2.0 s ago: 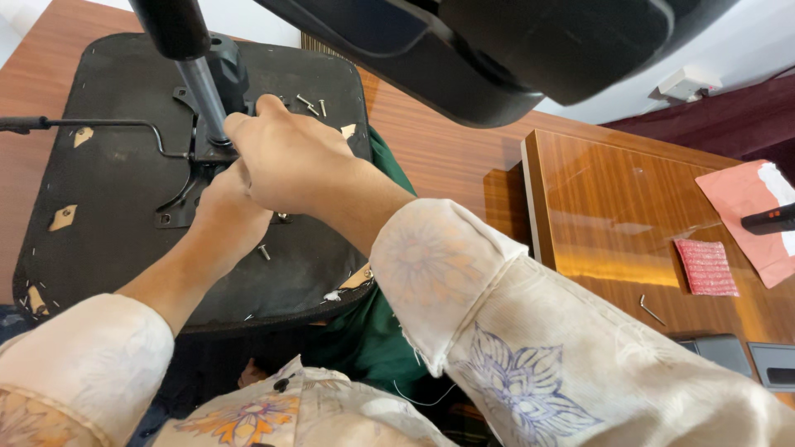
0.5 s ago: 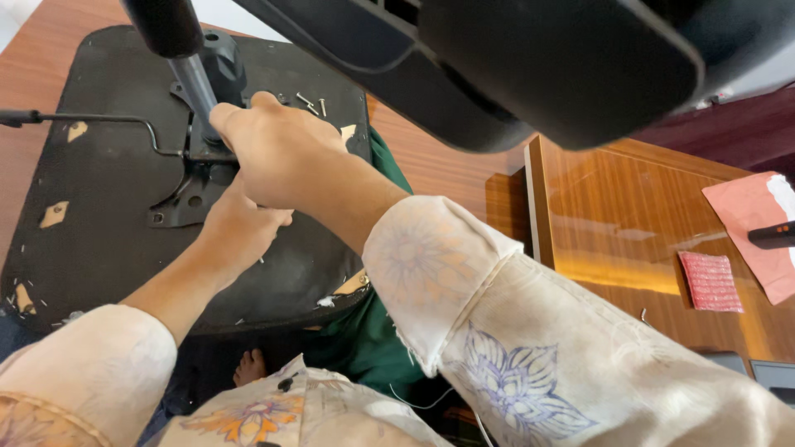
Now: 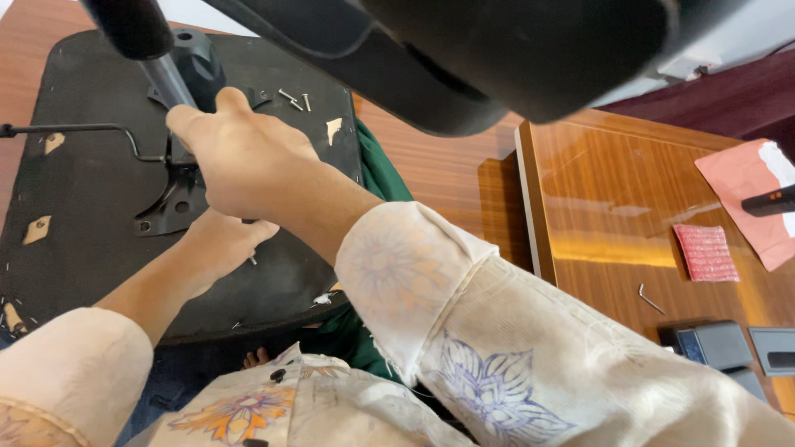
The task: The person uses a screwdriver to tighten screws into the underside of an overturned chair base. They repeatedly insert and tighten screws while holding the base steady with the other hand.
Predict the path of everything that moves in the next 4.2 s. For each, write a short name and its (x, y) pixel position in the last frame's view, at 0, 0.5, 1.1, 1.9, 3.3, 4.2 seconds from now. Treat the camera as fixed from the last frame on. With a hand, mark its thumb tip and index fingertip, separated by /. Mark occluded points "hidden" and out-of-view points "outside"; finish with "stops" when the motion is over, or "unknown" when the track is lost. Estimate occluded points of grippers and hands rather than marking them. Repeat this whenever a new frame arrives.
left hand: (275, 225)/(268, 202) (281, 230)/(261, 187) (277, 234)/(261, 194) (268, 234)/(265, 208) (262, 175)/(267, 162) (275, 180)/(272, 161)
right hand: (234, 183)/(194, 140) (250, 183)/(226, 140) (248, 178)/(215, 128) (242, 172)/(207, 121) (256, 172)/(252, 138) (241, 153)/(245, 140)

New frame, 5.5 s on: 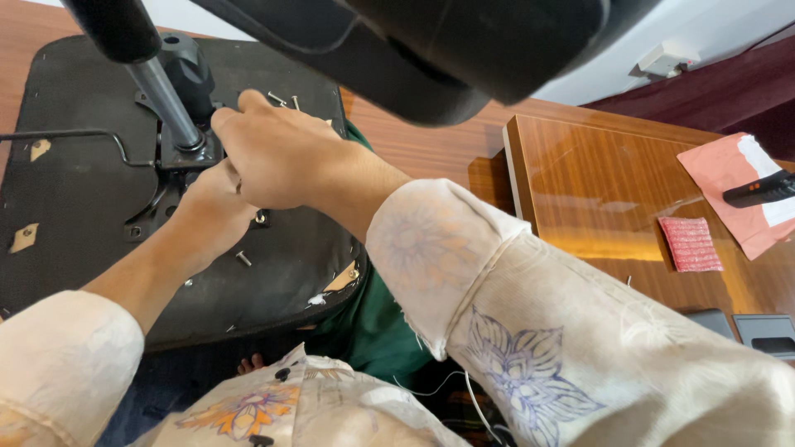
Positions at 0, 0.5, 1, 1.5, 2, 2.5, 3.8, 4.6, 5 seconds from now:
left hand: (265, 191)/(270, 172) (263, 185)/(265, 179) (256, 182)/(256, 168) (261, 190)/(257, 165) (256, 186)/(255, 174) (258, 179)/(256, 179) (270, 179)/(270, 169) (280, 185)/(277, 171) (265, 169)/(246, 146)
right hand: (241, 176)/(236, 142) (240, 173)/(228, 136) (242, 175)/(237, 135) (239, 163)/(240, 135) (230, 170)/(220, 146) (227, 168)/(213, 135) (246, 163)/(230, 127) (248, 162)/(238, 126) (249, 171)/(230, 135)

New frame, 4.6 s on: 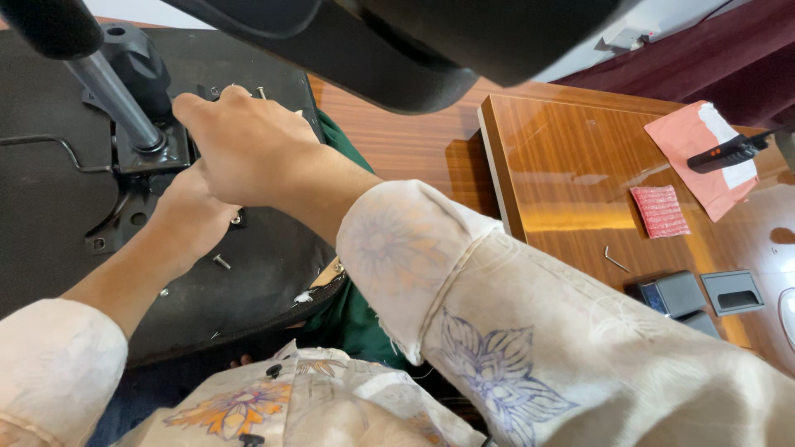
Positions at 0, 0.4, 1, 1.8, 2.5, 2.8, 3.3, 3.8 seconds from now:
left hand: (252, 183)/(248, 169) (234, 168)/(211, 144) (244, 182)/(233, 169) (243, 188)/(246, 179) (203, 182)/(206, 175) (214, 184)/(215, 179) (228, 181)/(224, 177) (215, 197)/(224, 182)
right hand: (214, 162)/(199, 124) (215, 171)/(191, 133) (198, 161)/(196, 140) (192, 155)/(181, 134) (183, 174)/(157, 140) (191, 171)/(173, 142) (203, 178)/(179, 147) (197, 183)/(170, 149)

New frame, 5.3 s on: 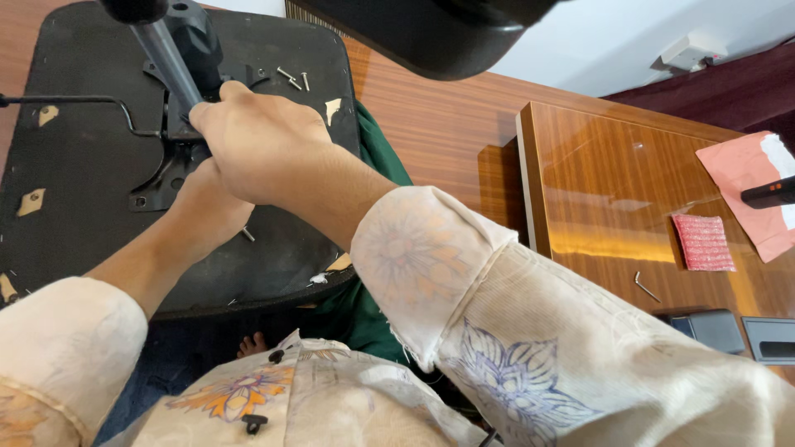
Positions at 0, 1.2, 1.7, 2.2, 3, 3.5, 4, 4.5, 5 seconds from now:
left hand: (258, 177)/(262, 176) (268, 182)/(272, 183) (274, 196)/(276, 182) (268, 220)/(265, 174) (270, 213)/(276, 203) (265, 220)/(261, 183) (264, 222)/(261, 187) (266, 166)/(256, 144) (258, 168)/(252, 152)
right hand: (232, 158)/(211, 128) (235, 166)/(204, 119) (253, 168)/(224, 125) (254, 171)/(218, 119) (239, 172)/(214, 125) (254, 170)/(238, 133) (253, 167)/(222, 122) (219, 146)/(226, 115) (235, 151)/(229, 121)

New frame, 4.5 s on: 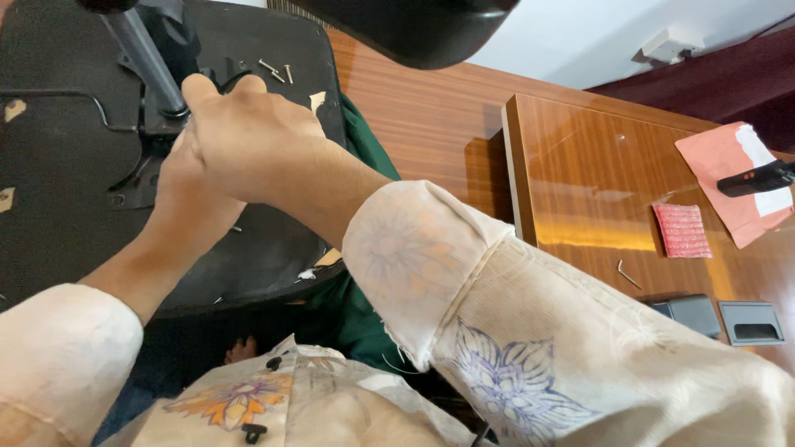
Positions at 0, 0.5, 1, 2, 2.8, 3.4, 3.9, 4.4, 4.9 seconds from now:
black-handled screwdriver: hidden (211, 161) (217, 167) (230, 168) (227, 171) (228, 169) hidden hidden hidden
left hand: (256, 163)/(245, 141) (247, 165)/(240, 149) (239, 163)/(244, 148) (257, 168)/(255, 146) (258, 172)/(257, 149) (258, 176)/(257, 155) (242, 174)/(245, 148) (243, 172)/(249, 140) (238, 174)/(244, 139)
right hand: (206, 143)/(213, 111) (223, 148)/(217, 117) (236, 173)/(217, 129) (231, 166)/(233, 133) (245, 173)/(213, 136) (241, 180)/(219, 132) (220, 160)/(211, 126) (229, 164)/(217, 115) (228, 162)/(220, 117)

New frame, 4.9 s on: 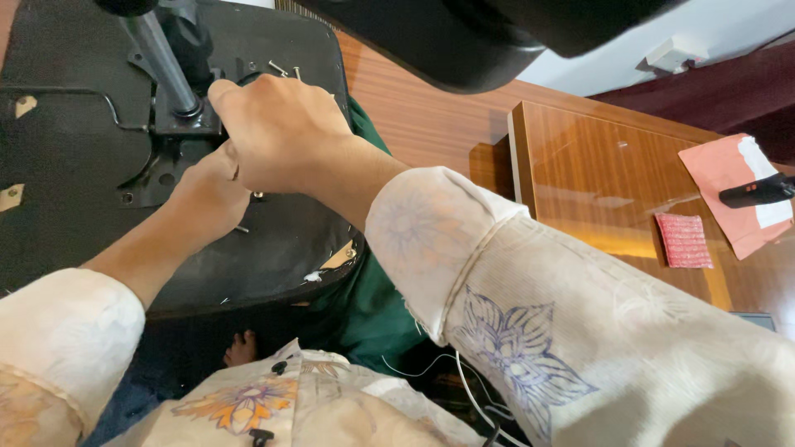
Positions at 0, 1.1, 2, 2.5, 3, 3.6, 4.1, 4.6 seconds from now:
black-handled screwdriver: hidden hidden hidden hidden (299, 155) (320, 186) (302, 192) (297, 194)
silver screw: (258, 195) (258, 200) (260, 203) (263, 196) (269, 188) (298, 171) stops
silver screw: hidden hidden hidden hidden hidden (199, 251) (198, 228) hidden
left hand: (250, 173)/(256, 139) (252, 170)/(250, 158) (243, 255)/(247, 214) (244, 254)/(249, 213) (186, 230)/(171, 198) (193, 241)/(170, 216) (199, 242)/(190, 210) (216, 237)/(201, 221)
right hand: (244, 160)/(237, 116) (229, 148)/(244, 116) (262, 137)/(252, 102) (259, 123)/(270, 91) (302, 128)/(325, 107) (340, 175)/(354, 187) (324, 192)/(336, 202) (323, 196)/(335, 205)

